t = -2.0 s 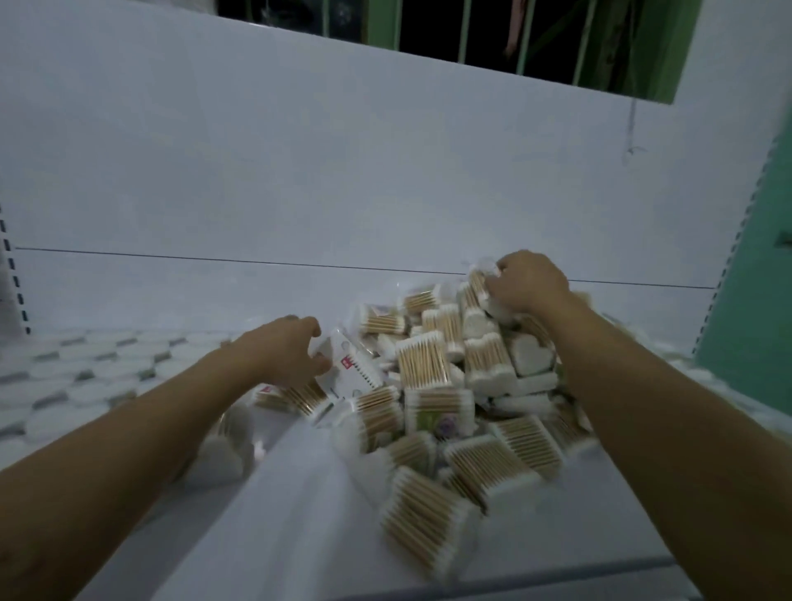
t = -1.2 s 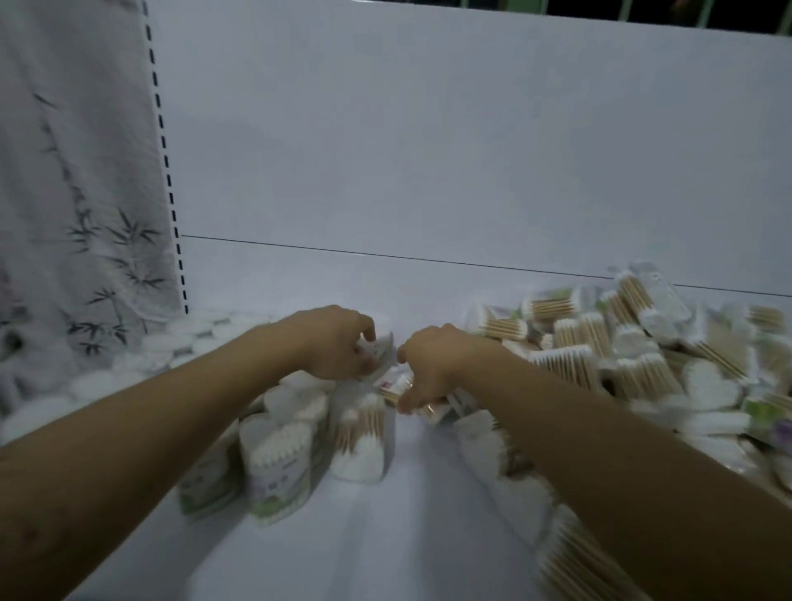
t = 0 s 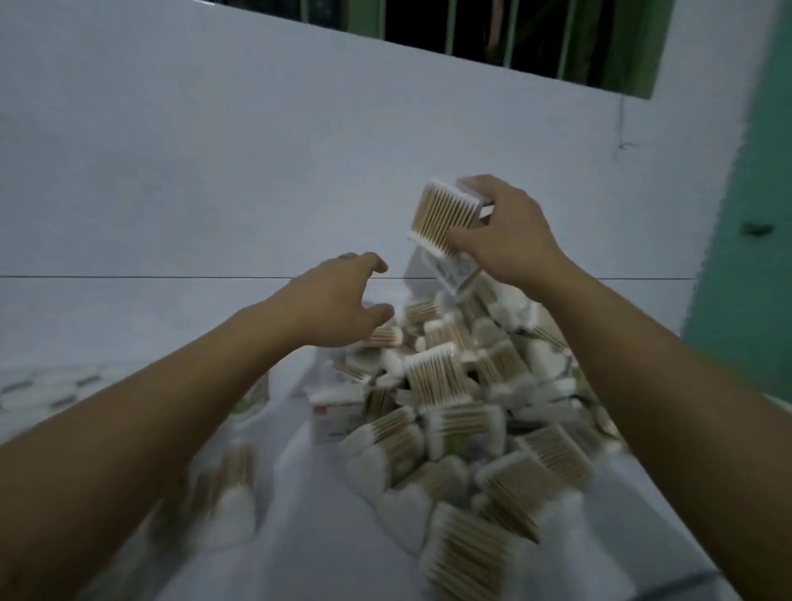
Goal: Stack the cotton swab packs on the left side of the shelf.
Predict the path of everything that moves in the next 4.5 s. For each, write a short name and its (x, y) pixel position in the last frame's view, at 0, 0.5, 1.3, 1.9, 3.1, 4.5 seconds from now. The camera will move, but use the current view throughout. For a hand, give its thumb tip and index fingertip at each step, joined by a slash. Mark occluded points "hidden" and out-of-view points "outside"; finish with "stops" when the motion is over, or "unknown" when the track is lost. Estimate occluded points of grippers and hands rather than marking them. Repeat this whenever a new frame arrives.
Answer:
square cotton swab pack: (445, 218) (516, 280) (515, 284) (515, 284) (515, 284) hidden
heart-shaped cotton swab tub: (465, 430) (465, 430) (465, 430) (465, 430) (378, 379) (205, 416)
left hand: (397, 305)/(387, 259) (470, 323)/(454, 287) (397, 375)/(391, 348) (326, 421)/(326, 379) (390, 418)/(360, 328) (181, 412)/(188, 390)
right hand: (451, 228)/(455, 185) (526, 301)/(515, 263) (450, 374)/(421, 331) (391, 386)/(364, 361) (357, 362)/(364, 308) (232, 399)/(222, 392)

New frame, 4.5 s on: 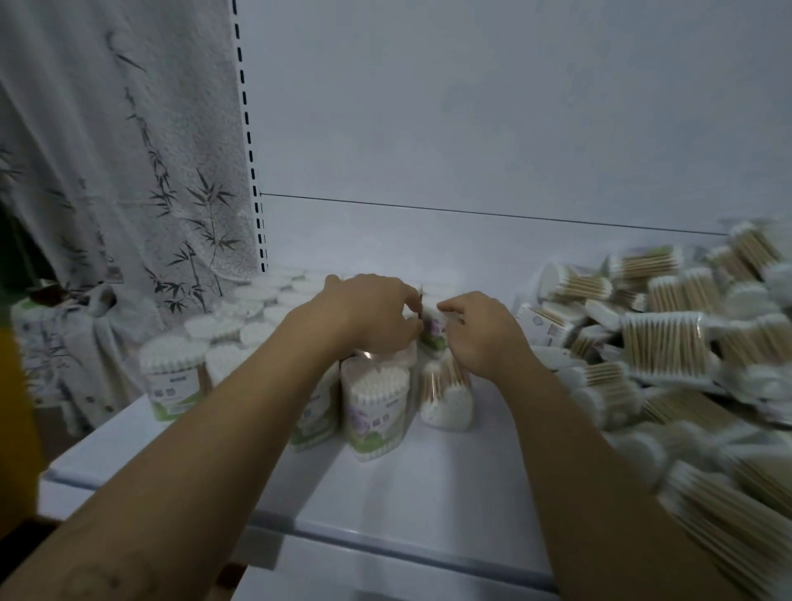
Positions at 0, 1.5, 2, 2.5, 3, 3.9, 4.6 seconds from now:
heart-shaped cotton swab tub: (445, 394) (466, 322) (461, 334) (456, 234) (445, 336) (441, 341) (442, 327)
heart-shaped cotton swab tub: (433, 325) hidden hidden (443, 305) stops
left hand: (425, 313)/(423, 300) (477, 308)/(463, 271) (471, 335)/(469, 284) (453, 226)/(437, 245) (421, 321)/(398, 329) (416, 392)/(393, 376) (603, 428)/(588, 402)
right hand: (453, 316)/(439, 310) (472, 272)/(475, 321) (465, 284)/(477, 334) (463, 250)/(507, 204) (438, 342)/(442, 304) (442, 338)/(436, 313) (628, 385)/(601, 349)

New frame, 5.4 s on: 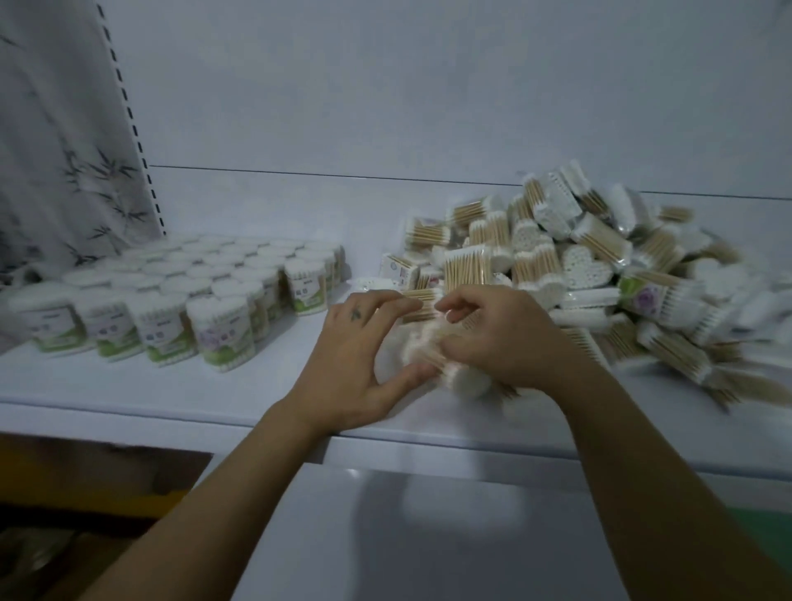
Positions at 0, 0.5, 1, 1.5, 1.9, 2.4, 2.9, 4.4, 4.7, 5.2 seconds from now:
heart-shaped cotton swab tub: (445, 359) (377, 272) (281, 309) (251, 299) (221, 292) (221, 292) hidden hidden hidden hidden
heart-shaped cotton swab tub: (425, 344) (425, 344) (425, 344) (425, 344) (363, 325) (375, 329) (301, 310) (282, 307) stops
left hand: (434, 357)/(418, 306) (375, 275)/(375, 268) (247, 328)/(233, 286) (245, 361)/(224, 309) (263, 359)/(251, 308) (336, 354)/(336, 288) (240, 320)/(233, 279) (259, 329)/(261, 297) (260, 331)/(270, 307) (273, 311)/(281, 298)
right hand: (439, 338)/(434, 312) (381, 253)/(389, 242) (277, 301)/(300, 271) (291, 314)/(294, 278) (321, 331)/(332, 289) (369, 320)/(371, 307) (280, 314)/(304, 276) (290, 273)/(285, 278) (293, 255)/(287, 279) (308, 259)/(299, 259)

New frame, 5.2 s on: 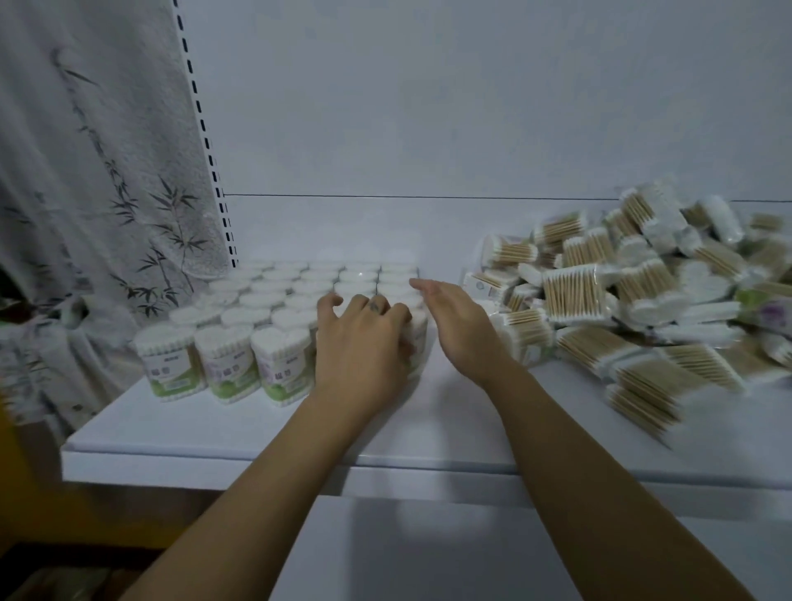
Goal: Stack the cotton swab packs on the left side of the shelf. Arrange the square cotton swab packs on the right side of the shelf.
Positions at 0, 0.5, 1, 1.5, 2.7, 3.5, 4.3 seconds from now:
heart-shaped cotton swab tub: (523, 333) (516, 342) (502, 350) (409, 363) (417, 344) (394, 378) (394, 378)
left hand: (394, 342)/(398, 326) (498, 336)/(485, 303) (518, 358)/(490, 314) (423, 380)/(397, 341) (458, 366)/(436, 322) (481, 305)/(466, 282) (496, 261)/(485, 240)
right hand: (426, 286)/(409, 285) (537, 327)/(505, 302) (503, 368)/(485, 300) (418, 368)/(415, 328) (478, 364)/(474, 307) (481, 330)/(474, 308) (503, 265)/(511, 259)

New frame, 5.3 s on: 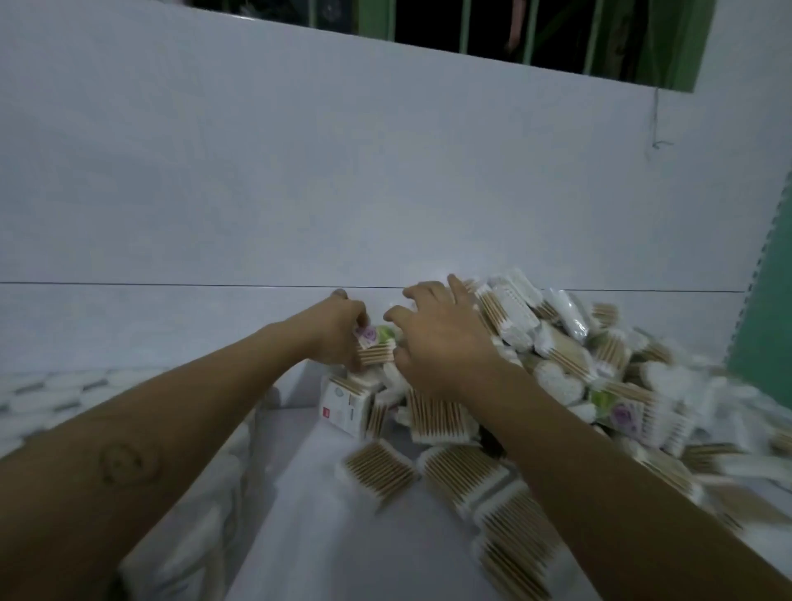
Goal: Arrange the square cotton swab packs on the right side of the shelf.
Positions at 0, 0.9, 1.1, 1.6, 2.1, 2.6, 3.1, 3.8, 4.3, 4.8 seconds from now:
heart-shaped cotton swab tub: (375, 344) (244, 347) (242, 362) (250, 396) (234, 403) (206, 417) stops
heart-shaped cotton swab tub: (416, 327) (416, 327) (416, 327) (416, 327) (416, 327) (386, 347) (306, 306) (303, 360) (292, 402) (290, 407)
left hand: (360, 373)/(366, 324) (266, 338)/(273, 304) (272, 341)/(272, 310) (239, 389)/(245, 382) (256, 391)/(249, 377) (309, 368)/(308, 342) (294, 341)/(285, 279) (282, 365)/(275, 310) (262, 403)/(256, 394) (257, 422)/(254, 398)
right hand: (395, 342)/(384, 306) (298, 334)/(284, 283) (290, 355)/(300, 320) (278, 391)/(293, 356) (278, 384)/(289, 355) (364, 353)/(391, 329) (285, 280)/(306, 301) (279, 356)/(307, 352) (262, 410)/(300, 364) (296, 432)/(277, 381)

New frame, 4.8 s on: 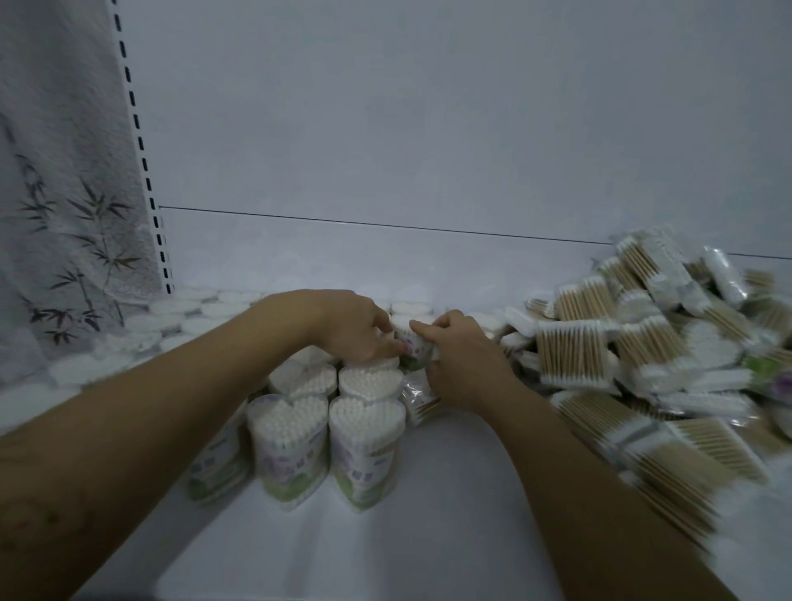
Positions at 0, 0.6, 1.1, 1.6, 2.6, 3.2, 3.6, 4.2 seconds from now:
heart-shaped cotton swab tub: (413, 341) (421, 346) (428, 351) stops
square cotton swab pack with red logo: (421, 398) (428, 392) (570, 230) hidden hidden hidden hidden hidden
heart-shaped cotton swab tub: hidden hidden hidden hidden (517, 301) (470, 357) (440, 368) (454, 373)
left hand: (412, 343)/(394, 326) (451, 354)/(449, 337) (515, 329)/(505, 292) (492, 340)/(477, 306) (512, 321)/(492, 292) (470, 351)/(449, 313) (440, 357)/(426, 318) (453, 349)/(437, 318)
right hand: (431, 360)/(411, 314) (446, 392)/(424, 360) (584, 234)/(598, 216) (553, 272)/(544, 270) (533, 315)/(534, 294) (498, 339)/(490, 306) (524, 377)/(502, 343) (510, 391)/(490, 350)

